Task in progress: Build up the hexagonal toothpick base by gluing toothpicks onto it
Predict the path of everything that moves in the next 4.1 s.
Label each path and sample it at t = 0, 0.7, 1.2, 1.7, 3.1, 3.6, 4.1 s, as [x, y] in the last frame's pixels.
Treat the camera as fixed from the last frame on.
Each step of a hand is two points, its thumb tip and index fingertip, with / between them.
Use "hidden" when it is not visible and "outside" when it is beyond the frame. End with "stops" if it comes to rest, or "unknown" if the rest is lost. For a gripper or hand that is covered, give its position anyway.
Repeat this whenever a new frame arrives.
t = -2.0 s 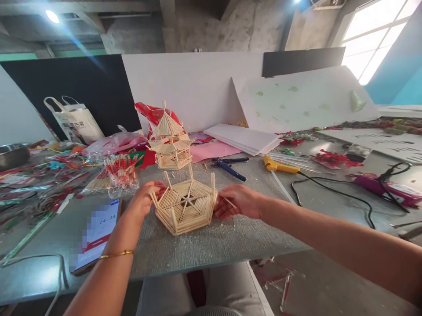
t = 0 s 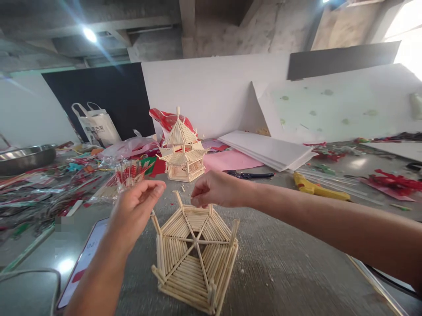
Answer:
yellow hot glue gun: [316, 188] [316, 188] [316, 188] [316, 188] [316, 188] [307, 186] [341, 139]
left hand: [166, 186]/[166, 185] [163, 189]/[163, 187] [174, 183]/[173, 186] [181, 198]/[183, 198] [218, 216]/[236, 185] unknown
right hand: [196, 205]/[196, 207] [192, 210]/[188, 211] [193, 207]/[191, 210] [189, 205]/[185, 205] [228, 175]/[219, 179] [328, 200]/[323, 198] [347, 156]/[336, 165]

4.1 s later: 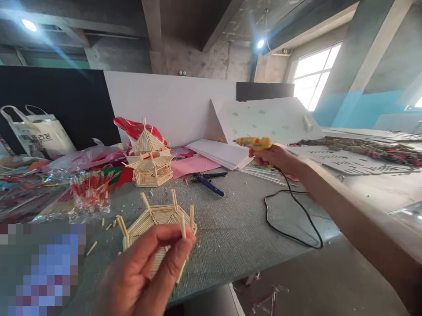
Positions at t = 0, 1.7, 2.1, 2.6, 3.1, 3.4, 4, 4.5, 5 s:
yellow hot glue gun: [255, 143] [244, 189] [242, 198] [230, 200] [229, 198] [229, 198] [241, 161] [236, 174] [236, 174]
short wooden toothpick: hidden [154, 203] [135, 184] [138, 184] [141, 185] [142, 185] [122, 207] [155, 203] [132, 200]
right hand: [254, 153]/[252, 159] [245, 215]/[239, 208] [241, 231]/[233, 217] [227, 240]/[230, 225] [235, 236]/[224, 230] [234, 234]/[222, 228] [245, 167]/[246, 164] [225, 161]/[223, 164] [154, 206]/[148, 208]

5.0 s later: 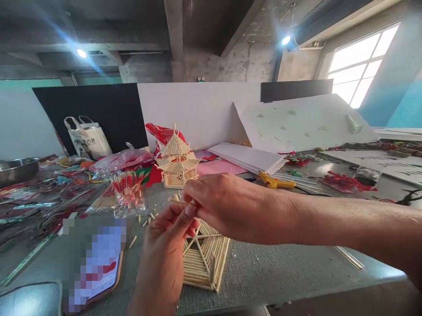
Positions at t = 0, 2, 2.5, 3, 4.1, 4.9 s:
left hand: [194, 208]/[194, 216] [180, 211]/[180, 209] [181, 209]/[179, 208] [178, 189]/[180, 185] [196, 209]/[196, 213] [197, 208]/[196, 211]
right hand: [203, 210]/[197, 212] [187, 209]/[184, 212] [187, 207]/[185, 211] unknown

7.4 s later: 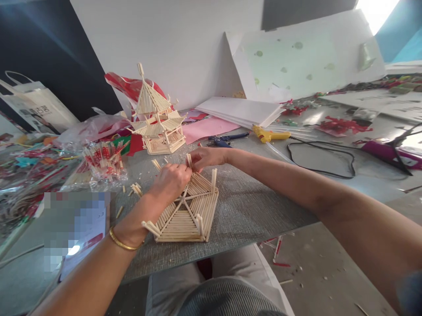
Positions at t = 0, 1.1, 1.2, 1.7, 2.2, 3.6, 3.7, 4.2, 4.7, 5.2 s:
right hand: [196, 172]/[191, 171] [197, 173]/[190, 172] [197, 173]/[190, 172] [195, 171]/[190, 171] [185, 168]/[189, 170] [195, 172]/[190, 172] [196, 173]/[189, 172] [192, 173]/[189, 171] [191, 170]/[189, 171] [189, 171]/[187, 170]

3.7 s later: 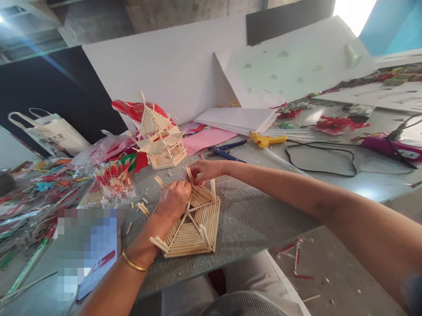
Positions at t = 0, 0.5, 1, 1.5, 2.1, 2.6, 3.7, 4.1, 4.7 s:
left hand: [183, 191]/[186, 193] [184, 189]/[185, 191] [184, 190]/[188, 191] [182, 189]/[185, 190] [150, 180]/[138, 168] [156, 180]/[152, 177] [159, 177]/[158, 177] stops

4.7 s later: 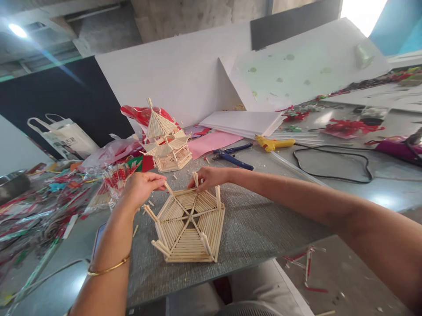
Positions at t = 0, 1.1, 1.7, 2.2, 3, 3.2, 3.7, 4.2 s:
left hand: [167, 181]/[166, 180] [178, 180]/[177, 180] [185, 191]/[189, 194] [186, 190]/[186, 194] [163, 179]/[161, 181] [164, 180]/[160, 182] [168, 180]/[163, 182] [170, 180]/[164, 181]
right hand: [199, 191]/[189, 191] [205, 192]/[196, 188] [204, 193]/[196, 193] [202, 193]/[195, 192] [205, 191]/[194, 188] [199, 178]/[191, 180] [184, 192]/[177, 193] [183, 192]/[176, 193]

